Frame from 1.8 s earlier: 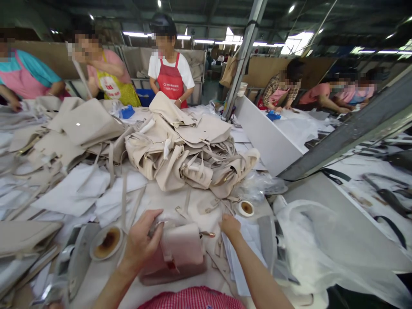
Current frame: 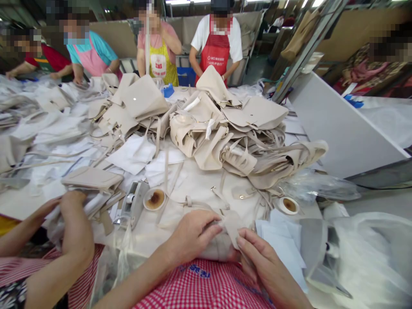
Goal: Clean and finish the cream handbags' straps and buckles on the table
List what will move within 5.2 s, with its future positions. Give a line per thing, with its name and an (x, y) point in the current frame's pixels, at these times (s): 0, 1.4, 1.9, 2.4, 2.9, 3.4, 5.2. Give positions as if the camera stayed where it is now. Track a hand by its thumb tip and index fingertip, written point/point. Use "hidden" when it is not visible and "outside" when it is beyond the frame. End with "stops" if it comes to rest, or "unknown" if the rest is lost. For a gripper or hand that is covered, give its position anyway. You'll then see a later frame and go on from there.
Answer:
cream handbag with strap and buckle: (212, 241) (212, 227) (217, 225) (217, 223) (216, 223) (215, 224) (227, 207)
left hand: (218, 225)/(222, 222) (212, 204)/(214, 201) (218, 210)/(217, 212) (223, 211)/(220, 205) (217, 210)/(216, 210) (221, 219)/(215, 206) (222, 184)/(219, 190)
right hand: (233, 234)/(232, 251) (216, 204)/(214, 205) (216, 205)/(216, 190) (219, 206)/(220, 188) (215, 209)/(216, 209) (219, 210)/(218, 207) unknown

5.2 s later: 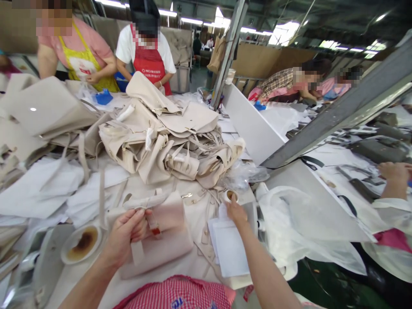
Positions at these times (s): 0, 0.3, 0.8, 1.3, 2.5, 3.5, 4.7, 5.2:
cream handbag with strap and buckle: (156, 236) (156, 234) (153, 238) (146, 241) (149, 239) (149, 239) (135, 266) (135, 254)
white tissue paper sheet: (230, 248) (230, 248) (230, 248) (230, 248) (230, 248) (230, 248) (142, 267) (135, 255)
left hand: (146, 210)/(151, 215) (146, 211)/(151, 215) (146, 214)/(151, 215) (143, 223)/(146, 224) (146, 224)/(149, 225) (146, 224)/(149, 224) (140, 241)/(133, 242) unknown

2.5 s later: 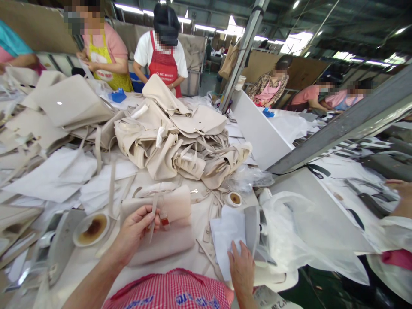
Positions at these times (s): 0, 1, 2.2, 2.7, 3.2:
cream handbag with strap and buckle: (160, 225) (160, 225) (149, 245) (148, 236) (147, 227)
white tissue paper sheet: (229, 240) (229, 240) (163, 242) (157, 231) (151, 220)
left hand: (158, 211)/(159, 213) (158, 211)/(159, 212) (154, 224)/(147, 225) unknown
right hand: (233, 251)/(232, 243) (235, 251)/(239, 236) (168, 220)/(164, 220) unknown

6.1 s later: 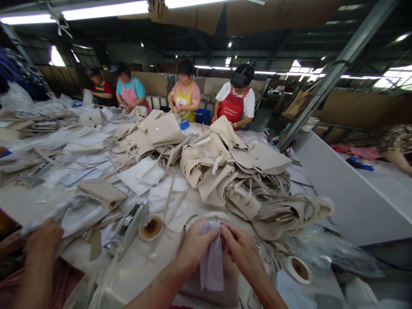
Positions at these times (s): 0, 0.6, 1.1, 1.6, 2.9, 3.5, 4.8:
white tissue paper sheet: (212, 257) (213, 260) (219, 262) (219, 262) (220, 249) (218, 255) (212, 259)
left hand: (220, 232)/(218, 230) (209, 245)/(218, 241) (220, 234)/(219, 241) (224, 233)/(215, 238) (224, 232)/(218, 242) (221, 236)/(220, 240) (220, 235)/(213, 232)
right hand: (223, 228)/(219, 234) (218, 232)/(223, 237) (219, 231)/(217, 237) (222, 256)/(218, 256) (228, 237)/(228, 243) (221, 231)/(217, 229) (220, 228)/(225, 230)

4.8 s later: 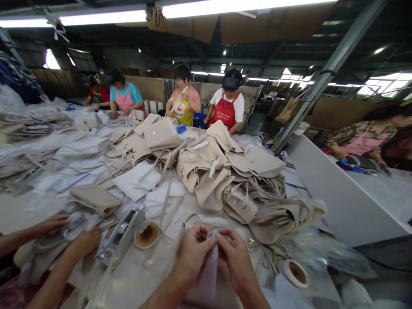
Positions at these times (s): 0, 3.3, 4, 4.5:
cream handbag with strap and buckle: (207, 270) (211, 261) (205, 256) (207, 252)
white tissue paper sheet: (209, 266) (212, 230) (209, 238) (207, 250)
left hand: (217, 240)/(211, 238) (216, 230)/(213, 237) (213, 237)/(212, 227) (211, 232)/(203, 236)
right hand: (217, 233)/(222, 235) (234, 261)/(236, 273) (213, 230)/(217, 238) (207, 229)/(210, 230)

